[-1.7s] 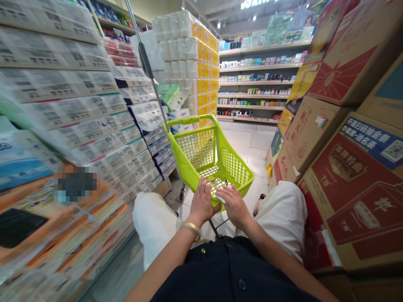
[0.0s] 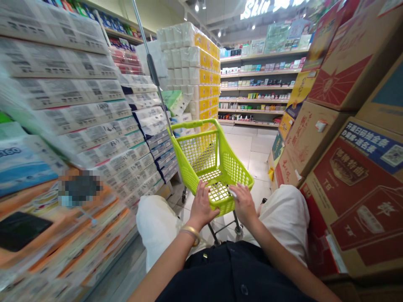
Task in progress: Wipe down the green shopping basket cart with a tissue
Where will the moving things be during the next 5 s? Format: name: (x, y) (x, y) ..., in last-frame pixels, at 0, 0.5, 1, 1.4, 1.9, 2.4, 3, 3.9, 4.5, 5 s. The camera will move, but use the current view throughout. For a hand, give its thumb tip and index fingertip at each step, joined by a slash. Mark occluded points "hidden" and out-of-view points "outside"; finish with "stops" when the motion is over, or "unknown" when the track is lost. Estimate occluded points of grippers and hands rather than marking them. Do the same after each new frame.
white tissue: (232, 191) (230, 190) (222, 194) (233, 189) (231, 191) (216, 202) (224, 196) (230, 192) (242, 188) (233, 190)
right hand: (236, 198)/(226, 190) (235, 197)/(225, 188) (229, 199)/(219, 191) (235, 196)/(226, 187) (236, 197)/(226, 189) (225, 203)/(214, 197) (228, 200)/(218, 193) (236, 197)/(226, 190) (241, 193)/(233, 186) (234, 196)/(227, 189)

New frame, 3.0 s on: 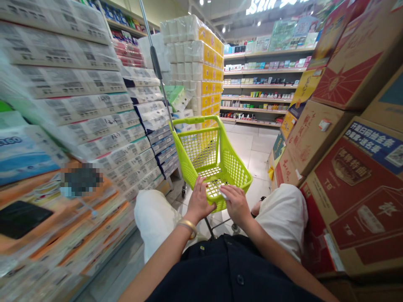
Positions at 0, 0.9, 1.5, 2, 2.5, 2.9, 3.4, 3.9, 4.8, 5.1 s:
white tissue: (224, 193) (230, 189) (242, 185) (233, 187) (228, 190) (232, 188) (221, 194) (215, 198) (237, 187) (229, 190)
left hand: (213, 202)/(211, 187) (213, 203)/(211, 188) (214, 203)/(211, 188) (214, 202)/(211, 187) (214, 202)/(211, 188) (214, 202)/(211, 187) (213, 202)/(211, 187) (215, 202)/(212, 187) (212, 201)/(210, 186) (202, 199)/(202, 182)
right hand: (228, 197)/(218, 190) (236, 195)/(226, 186) (241, 191)/(234, 183) (234, 193)/(227, 186) (230, 196)/(222, 188) (233, 195)/(225, 186) (227, 199)/(217, 191) (224, 201)/(213, 193) (241, 192)/(232, 184) (233, 195)/(224, 187)

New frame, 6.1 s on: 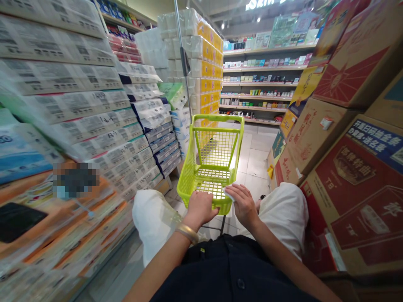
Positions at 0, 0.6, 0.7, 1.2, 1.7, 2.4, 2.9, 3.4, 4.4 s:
white tissue: (229, 193) (227, 198) (227, 200) (220, 200) (223, 197) (222, 196) (223, 194) (220, 193) (216, 196)
left hand: (219, 208)/(213, 203) (225, 206)/(216, 206) (224, 207)/(215, 207) (217, 208)/(209, 209) (217, 208)/(209, 210) (216, 209)/(209, 211) (217, 209)/(209, 211) (216, 209)/(208, 211) (204, 200)/(199, 212)
right hand: (234, 198)/(222, 192) (231, 201)/(223, 194) (231, 204)/(222, 198) (224, 203)/(215, 199) (225, 201)/(217, 199) (225, 201)/(218, 199) (226, 199)/(217, 196) (227, 196)/(217, 194) (220, 197)/(211, 198)

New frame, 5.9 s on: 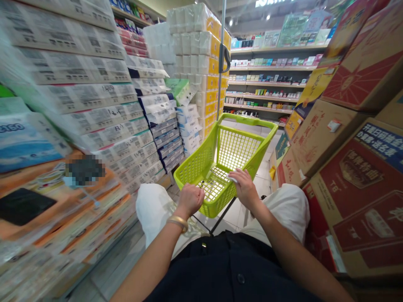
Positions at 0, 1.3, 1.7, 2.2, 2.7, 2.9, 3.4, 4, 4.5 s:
white tissue: (232, 177) (230, 180) (225, 185) (230, 180) (226, 184) (216, 196) (221, 188) (226, 182) (220, 192)
right hand: (233, 183)/(224, 181) (233, 186)/(223, 181) (230, 190)/(219, 185) (233, 187)/(223, 182) (228, 191)/(218, 186) (223, 197)/(212, 194) (227, 191)/(215, 189) (227, 188)/(218, 185) (224, 194)/(214, 190)

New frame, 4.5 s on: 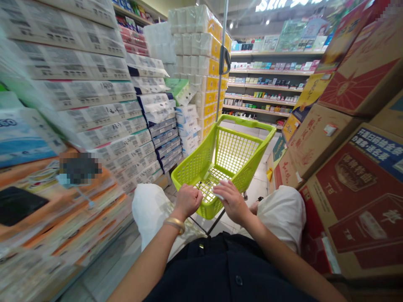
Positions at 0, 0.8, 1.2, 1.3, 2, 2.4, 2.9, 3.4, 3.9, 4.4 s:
white tissue: (218, 193) (225, 185) (228, 182) (218, 194) (226, 184) (226, 184) (225, 185) (215, 198) (219, 192) (222, 181)
left hand: (201, 191)/(197, 202) (201, 191)/(196, 203) (200, 191)/(196, 203) (200, 191)/(196, 203) (200, 192)/(196, 203) (200, 192)/(196, 203) (200, 192)/(197, 203) (200, 192)/(196, 203) (200, 192)/(196, 204) (217, 189)/(214, 189)
right hand: (222, 195)/(213, 191) (227, 191)/(218, 186) (228, 189)/(219, 184) (224, 197)/(213, 192) (228, 189)/(219, 186) (227, 190)/(217, 187) (228, 192)/(216, 188) (224, 199)/(211, 197) (226, 193)/(215, 190) (226, 185)/(217, 181)

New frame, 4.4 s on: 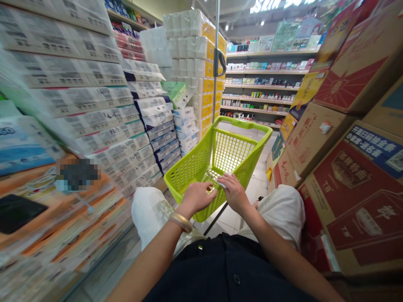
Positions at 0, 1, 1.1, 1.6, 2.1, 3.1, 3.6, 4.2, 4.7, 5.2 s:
white tissue: (220, 182) (216, 186) (216, 185) (224, 182) (231, 179) (215, 189) (213, 192) (229, 181) (217, 187) (212, 193)
left hand: (215, 191)/(212, 190) (208, 198)/(207, 198) stops
right hand: (224, 186)/(215, 182) (222, 189)/(212, 182) (223, 188)/(213, 182) (228, 187)/(218, 180) (231, 185)/(222, 178) (222, 195)/(212, 186) (222, 196)/(210, 187) (229, 189)/(220, 180) (223, 194)/(212, 185) (221, 197)/(208, 190)

